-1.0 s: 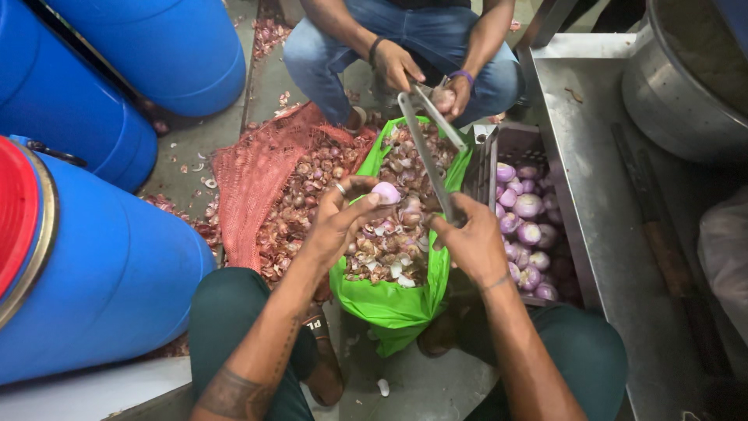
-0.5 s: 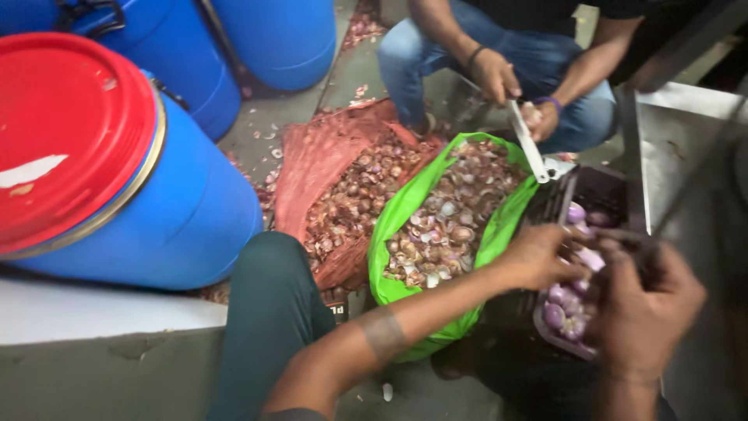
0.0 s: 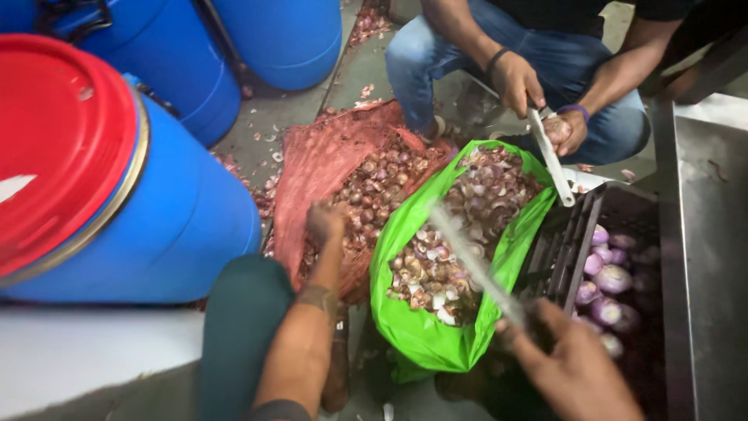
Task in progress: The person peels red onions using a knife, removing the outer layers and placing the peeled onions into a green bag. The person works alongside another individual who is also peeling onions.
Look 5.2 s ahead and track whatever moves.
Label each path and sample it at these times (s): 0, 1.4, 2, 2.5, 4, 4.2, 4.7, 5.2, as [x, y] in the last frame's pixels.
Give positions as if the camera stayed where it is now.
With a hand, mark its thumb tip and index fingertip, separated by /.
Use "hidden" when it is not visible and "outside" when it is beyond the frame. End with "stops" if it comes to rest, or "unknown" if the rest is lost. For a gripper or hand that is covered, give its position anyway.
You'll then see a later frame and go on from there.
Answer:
long steel knife: [482, 274] [492, 208] [487, 216] [484, 216] [490, 206] [505, 211] [505, 201] [496, 207]
small red onion with skin: hidden [473, 255] [481, 269] [480, 272] [475, 246] [471, 248] [457, 238] [485, 260]
left hand: [323, 202]/[322, 200] [465, 269]/[480, 238] [471, 284]/[487, 260] [471, 285]/[487, 260] [470, 256]/[480, 238] [459, 257]/[470, 239] [447, 244]/[457, 230] [480, 268]/[488, 248]
right hand: [505, 332]/[513, 328] [505, 287]/[496, 274] [487, 285]/[484, 260] [484, 284]/[488, 261] [500, 275]/[495, 258] [505, 272]/[495, 275] [511, 266]/[498, 269] [492, 270]/[481, 260]

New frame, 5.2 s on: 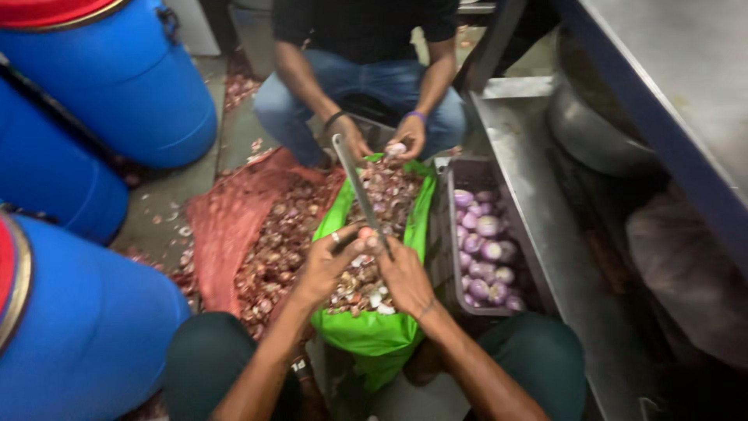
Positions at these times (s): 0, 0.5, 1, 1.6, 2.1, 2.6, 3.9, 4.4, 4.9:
long steel knife: [361, 194] [354, 190] [364, 185] [386, 180] [369, 200] [333, 210] [346, 205] [344, 210] [357, 201]
small red onion with skin: [368, 237] [357, 233] [340, 225] [359, 243] [355, 242] [353, 243] [357, 244] [348, 234] [361, 239]
left hand: [364, 245]/[370, 228] [360, 241]/[363, 222] [335, 238]/[333, 212] [361, 253]/[360, 234] [355, 252]/[352, 232] [360, 255]/[350, 235] [352, 259]/[361, 231] [351, 250]/[351, 220] [350, 250]/[360, 224]
right hand: [372, 242]/[369, 240] [372, 233]/[370, 254] [391, 232]/[380, 238] [372, 244]/[375, 239] [387, 238]/[395, 236] [368, 246]/[377, 249] [372, 241]/[376, 261] [373, 243]/[388, 273] [370, 244]/[373, 237]

